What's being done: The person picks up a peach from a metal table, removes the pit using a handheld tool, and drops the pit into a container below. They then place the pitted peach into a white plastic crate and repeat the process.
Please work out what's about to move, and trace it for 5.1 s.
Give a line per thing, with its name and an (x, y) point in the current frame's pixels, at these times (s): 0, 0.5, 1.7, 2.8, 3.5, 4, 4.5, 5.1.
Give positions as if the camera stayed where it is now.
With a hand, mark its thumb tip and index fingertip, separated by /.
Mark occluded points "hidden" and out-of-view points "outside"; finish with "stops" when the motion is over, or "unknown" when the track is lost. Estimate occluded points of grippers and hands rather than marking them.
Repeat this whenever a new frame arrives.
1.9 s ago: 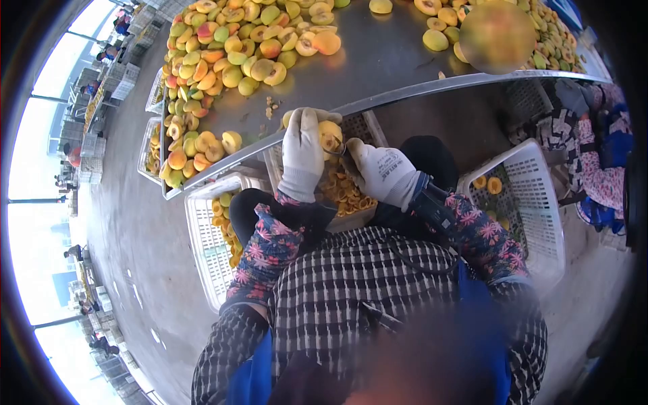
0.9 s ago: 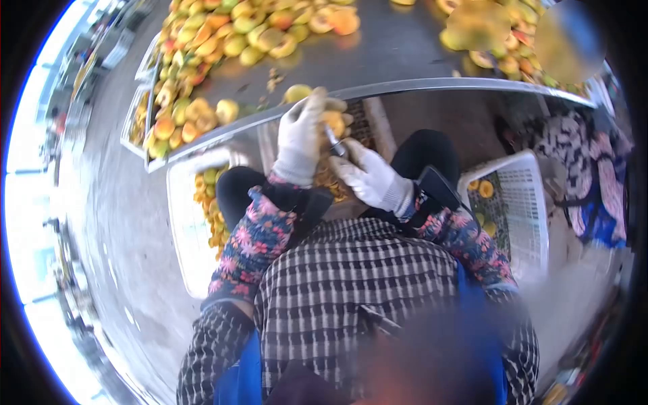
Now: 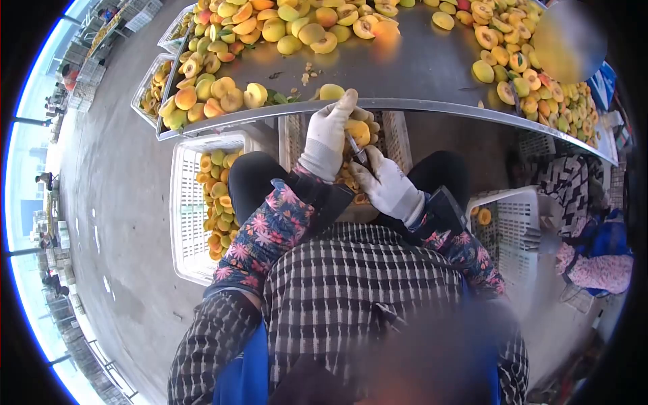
metal pitting tool: (357, 151) (359, 155) (357, 170) (341, 156) (359, 158) (371, 163) (381, 164) (338, 106)
yellow-orange peach half: (356, 133) (361, 136) (352, 156) (339, 136) (319, 127) hidden hidden hidden
left hand: (353, 92)/(364, 115) (353, 99)/(367, 119) (347, 122)/(351, 138) (330, 97)/(343, 116) (293, 91)/(321, 97) (242, 110)/(235, 96) (343, 83)/(330, 72) (290, 59)/(326, 66)
right hand: (355, 166)/(356, 154) (358, 170)/(358, 161) (356, 181)/(357, 177) (336, 171)/(329, 171) (356, 168)/(350, 171) (378, 175)/(376, 153) (380, 174)/(386, 161) (343, 122)/(346, 99)

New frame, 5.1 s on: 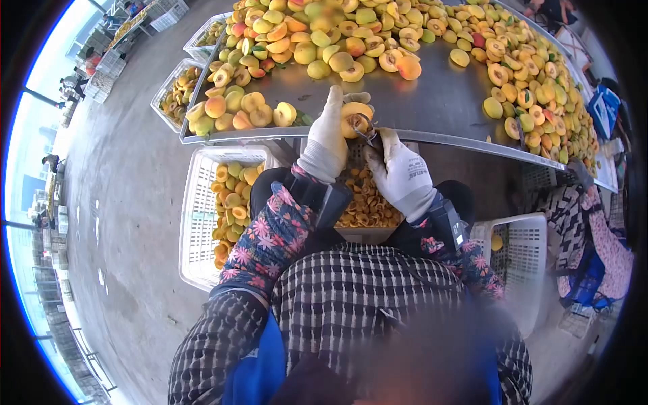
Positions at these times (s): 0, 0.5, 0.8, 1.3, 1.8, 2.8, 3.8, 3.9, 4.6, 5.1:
metal pitting tool: (371, 136) (369, 138) (371, 145) (370, 155) (354, 165) hidden (386, 14) (385, 23) (459, 72) (456, 148)
yellow peach half: (354, 118) (358, 124) (362, 125) (360, 143) (355, 150) hidden hidden hidden hidden hidden
heap of peach halves: (329, 35) (329, 35) (329, 35) (329, 35) (329, 35) (329, 35) (347, 52) (351, 70) (370, 69) (374, 78)
left hand: (332, 88)/(361, 98) (336, 94)/(367, 107) (343, 113)/(365, 110) (336, 104)/(373, 126) (343, 106)/(362, 136) (257, 38)/(250, 27) (308, 23)/(310, 20) (326, 32)/(327, 30) (337, 76)/(329, 57) (317, 74)/(310, 58)
right hand: (374, 150)/(378, 130) (370, 160)/(378, 143) (366, 168)/(366, 148) (369, 172)/(365, 171) (356, 175)/(350, 187) (436, 53)/(434, 49) (381, 20)/(383, 16) (380, 30)/(383, 25) (442, 79)/(441, 70) (438, 152)/(433, 145)

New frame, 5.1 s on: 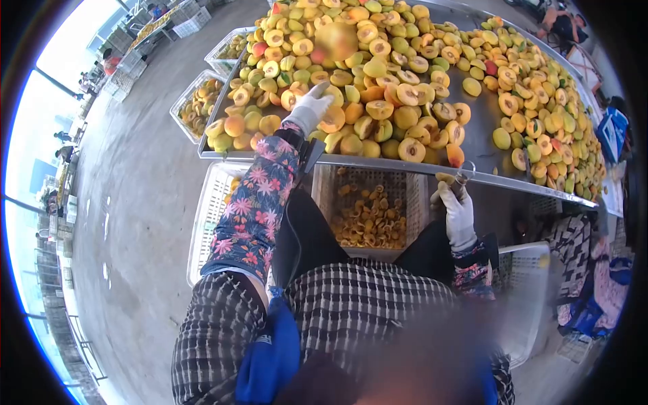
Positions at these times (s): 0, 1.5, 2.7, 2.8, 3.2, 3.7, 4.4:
metal pitting tool: (460, 182) (385, 197) (394, 216) (393, 216) (394, 200) (388, 191) (384, 200)
pale yellow peach half: hidden (321, 142) (321, 142) (321, 142) (332, 131) (366, 171) (378, 178)
left hand: (333, 103)/(327, 86) (370, 150)/(385, 152) (294, 133)/(286, 123) (325, 140)/(319, 124) (330, 131)/(331, 116) (360, 147)/(376, 149) (367, 150)/(380, 157)
right hand: (443, 186)/(438, 179) (381, 213)/(386, 206) (398, 230)/(398, 207) (397, 230)/(398, 207) (395, 221)/(395, 203) (388, 204)/(394, 183) (378, 211)/(385, 201)

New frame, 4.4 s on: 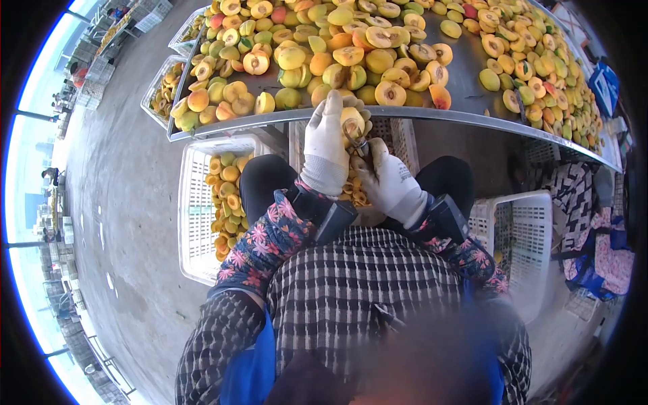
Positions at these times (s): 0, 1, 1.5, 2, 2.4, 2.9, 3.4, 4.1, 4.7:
metal pitting tool: (362, 149) (374, 158) (375, 175) (369, 171) (352, 111) (360, 127) (363, 131) (361, 141) hidden
yellow-green peach half: (288, 99) (288, 99) (288, 99) (266, 74) (322, 99) (342, 113) (348, 112) (369, 121) (375, 132)
left hand: (333, 93)/(351, 100) (344, 89)/(356, 100) (285, 101)/(271, 87) (278, 80)/(267, 66) (290, 76)/(325, 71) (310, 85)/(341, 89) (324, 88)/(347, 91) (343, 97)/(360, 104) (352, 99)/(370, 108)
right hand: (357, 163)/(365, 150) (385, 167)/(373, 182) (379, 190)/(383, 184) (374, 189)/(373, 181) (354, 137)/(358, 115) (361, 145)/(367, 124) (360, 147)/(363, 132) (367, 162)/(360, 142) (374, 166)/(372, 181)

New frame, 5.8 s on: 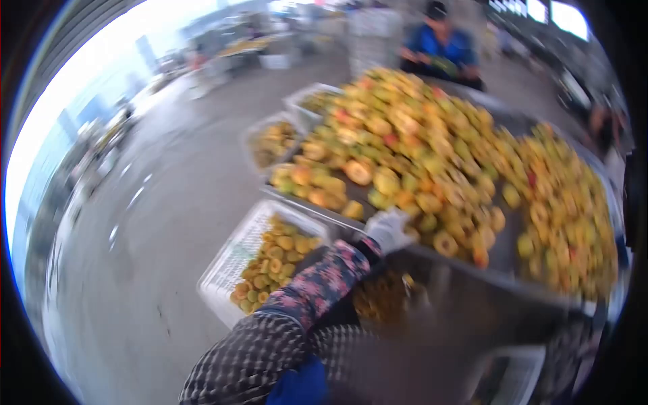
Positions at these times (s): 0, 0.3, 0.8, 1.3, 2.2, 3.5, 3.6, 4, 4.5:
metal pitting tool: hidden (405, 291) (402, 288) (411, 290) (417, 277) (407, 295) (407, 294) (407, 296) (414, 289)
golden peach half: hidden hidden hidden hidden (414, 265) (411, 280) (410, 281) (408, 272) hidden
left hand: (412, 233)/(406, 218) (408, 233)/(408, 217) (389, 210)/(393, 199) (327, 204)/(341, 206) (409, 238)/(422, 249) (415, 248)/(421, 271) (420, 251)/(420, 273) (416, 245)/(418, 259) (393, 213)/(386, 198)
right hand: (407, 301)/(414, 286) (403, 301)/(408, 297) (397, 299)/(410, 281) (407, 305)/(412, 291) (411, 293)/(421, 282) (404, 301)/(404, 296) (403, 300)/(400, 298) (414, 297)/(400, 308) (409, 300)/(408, 301)

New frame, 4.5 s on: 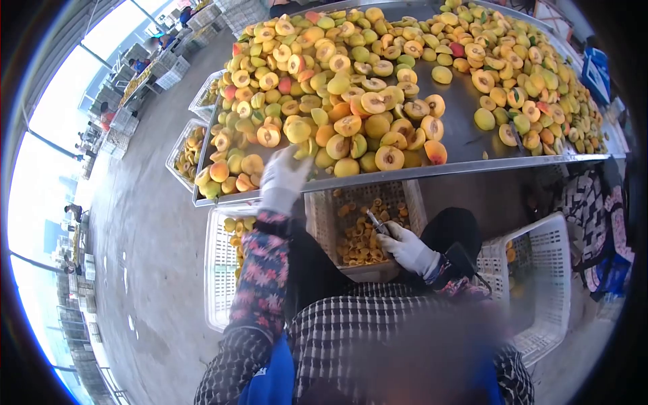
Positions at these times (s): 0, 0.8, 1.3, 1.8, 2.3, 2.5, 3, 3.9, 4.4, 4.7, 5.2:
metal pitting tool: (378, 224) (362, 197) (366, 215) (373, 220) (364, 221) (362, 226) (356, 232) (373, 224) (378, 218) (382, 219) (411, 197)
pale green peach half: (325, 158) (346, 181) (352, 200) (355, 208) (351, 208) (350, 213) (350, 215) (360, 201) (332, 184) hidden hidden
yellow peach half: (346, 168) (346, 168) (346, 168) (346, 168) (346, 168) (346, 168) (346, 168) (346, 168) (346, 168) (346, 168) (372, 157)
left hand: (309, 160)/(297, 149) (329, 173)/(342, 162) (324, 173)/(348, 177) (335, 181)/(352, 184) (321, 182)/(342, 190) (328, 182)/(345, 197) (342, 181)/(348, 201) (351, 171)/(362, 182) (325, 160)/(332, 163) (307, 161)/(296, 152) (391, 159)/(376, 144)
right hand: (378, 238)/(379, 240) (362, 216)/(367, 200) (369, 230)/(373, 213) (377, 234)/(381, 217) (365, 237)/(374, 221) (362, 244)/(369, 225) (354, 244)/(354, 243) (378, 228)/(373, 244) (379, 233)/(373, 220) (383, 230)/(378, 212) (405, 210)/(404, 197)

